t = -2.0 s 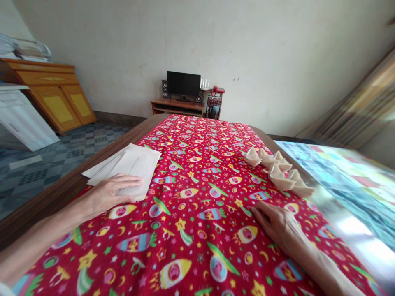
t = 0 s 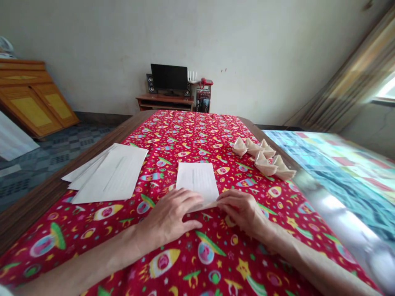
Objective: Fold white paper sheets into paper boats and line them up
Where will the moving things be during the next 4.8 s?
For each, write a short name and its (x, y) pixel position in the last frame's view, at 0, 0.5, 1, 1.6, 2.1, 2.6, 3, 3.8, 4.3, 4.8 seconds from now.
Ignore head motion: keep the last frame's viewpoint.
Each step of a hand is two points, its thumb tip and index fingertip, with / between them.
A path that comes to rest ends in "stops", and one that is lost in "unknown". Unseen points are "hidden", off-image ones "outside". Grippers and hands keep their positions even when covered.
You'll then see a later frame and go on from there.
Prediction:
left hand: (199, 225)/(206, 202) (199, 212)/(198, 208) (204, 221)/(202, 212) (202, 228)/(203, 215) (199, 222)/(204, 216) (205, 210)/(204, 216) (205, 207)/(201, 214) (211, 232)/(207, 213) (212, 233)/(207, 216) (211, 229)/(207, 216)
right hand: (221, 205)/(215, 208) (213, 207)/(219, 214) (213, 213)/(212, 214) (214, 215)/(213, 218) (214, 215)/(212, 218) (215, 210)/(212, 212) (214, 202)/(213, 206) (215, 207)/(210, 210) (223, 203)/(221, 207) (221, 205)/(222, 212)

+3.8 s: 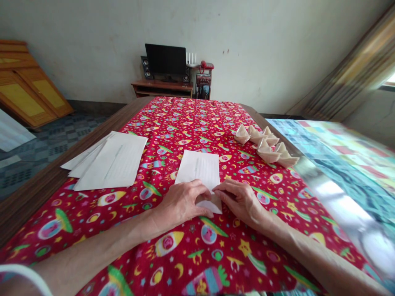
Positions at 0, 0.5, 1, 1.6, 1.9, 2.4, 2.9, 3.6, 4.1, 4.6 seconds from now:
white paper sheet: (199, 175) (199, 177) (199, 176) (199, 176) (199, 175) (199, 175) (199, 173) (198, 173) (137, 152) (123, 158)
white paper sheet: hidden hidden hidden hidden hidden hidden (196, 200) (198, 201) (198, 178) (198, 176)
left hand: (213, 216)/(209, 199) (214, 217)/(209, 201) (213, 213)/(210, 202) (210, 206)/(208, 206) (197, 217)/(206, 197) (189, 208)/(195, 187) (185, 183)/(191, 186) (180, 180)/(186, 182) (104, 164)/(121, 165) (95, 171)/(114, 168)
right hand: (217, 193)/(213, 196) (225, 189)/(223, 193) (224, 191)/(224, 197) (219, 206)/(215, 207) (221, 198)/(219, 202) (225, 192)/(224, 196) (221, 199)/(220, 194) (223, 194)/(218, 189) (220, 200)/(216, 195) (224, 198)/(214, 198)

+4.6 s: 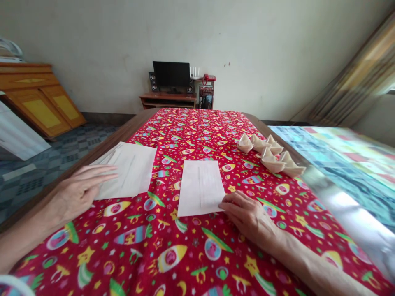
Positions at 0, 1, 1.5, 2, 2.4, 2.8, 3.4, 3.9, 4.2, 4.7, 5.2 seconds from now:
white paper sheet: (201, 187) (204, 176) stops
left hand: (103, 181)/(121, 178) (188, 184)/(187, 188) (190, 178)/(180, 183) (201, 188)/(209, 179) (201, 191)/(209, 180) (201, 192)/(210, 182) (201, 192)/(211, 182) (202, 193)/(210, 183) (200, 195)/(209, 183) (181, 197)/(191, 185) (189, 187)/(199, 182)
right hand: (228, 210)/(218, 209) (220, 184)/(224, 192) (219, 178)/(224, 186) (218, 178)/(222, 185) (219, 178)/(223, 186) (220, 179)/(223, 186) (220, 179)/(223, 186) (221, 179)/(219, 174) (209, 201)/(208, 184) (220, 199)/(214, 188) (205, 188)/(204, 189)

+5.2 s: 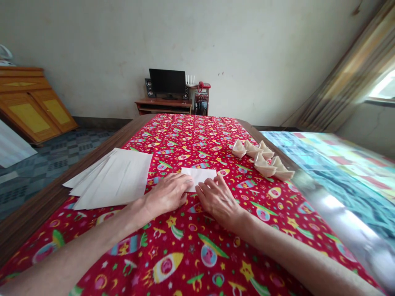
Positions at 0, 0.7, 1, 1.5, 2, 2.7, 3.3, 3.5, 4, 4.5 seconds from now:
white paper sheet: (199, 179) (203, 190) (208, 197) (208, 189) stops
left hand: (185, 192)/(195, 187) (188, 193)/(197, 193) (196, 206)/(203, 205) (197, 192)/(193, 198) (200, 182)/(191, 191) (200, 188)/(192, 196) (198, 186)/(194, 183) (205, 191)/(212, 181) (212, 205)/(219, 193) (211, 207)/(220, 196)
right hand: (201, 194)/(200, 195) (218, 195)/(213, 194) (225, 202)/(219, 203) (222, 196)/(226, 204) (224, 190)/(226, 192) (224, 189)/(227, 194) (222, 189)/(226, 193) (222, 189)/(226, 194) (223, 189)/(226, 194) (223, 188)/(223, 189)

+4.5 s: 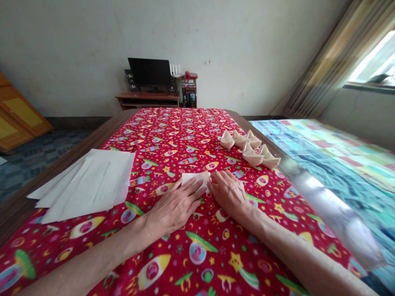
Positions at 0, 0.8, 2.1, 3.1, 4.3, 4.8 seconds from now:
left hand: (199, 203)/(209, 190) (177, 206)/(188, 191) (185, 206)/(193, 196) (187, 195)/(184, 203) (184, 192)/(177, 197) (184, 192)/(178, 194)
right hand: (211, 182)/(212, 183) (216, 203)/(208, 191) (199, 202)/(198, 206) (212, 198)/(207, 199) (209, 203)/(203, 200) (209, 203)/(203, 201)

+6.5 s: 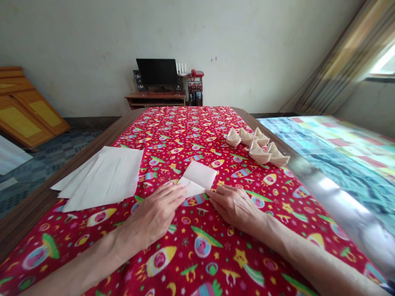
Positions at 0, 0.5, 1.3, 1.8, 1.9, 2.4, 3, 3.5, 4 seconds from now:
white paper sheet: (197, 178) (201, 178) (201, 187) stops
left hand: (174, 206)/(191, 197) (187, 190)/(197, 188) (177, 200)/(196, 193) (178, 204)/(197, 195) (180, 205)/(197, 195) (182, 208)/(200, 196) (180, 209)/(200, 199) (180, 209)/(201, 199) (178, 203)/(196, 202)
right hand: (213, 200)/(208, 197) (218, 179)/(211, 176) (207, 207)/(206, 206) (206, 194)/(212, 202) (206, 192)/(211, 198) (204, 191)/(211, 196) (206, 190)/(212, 189) (204, 206)/(200, 200) (208, 207)/(208, 203)

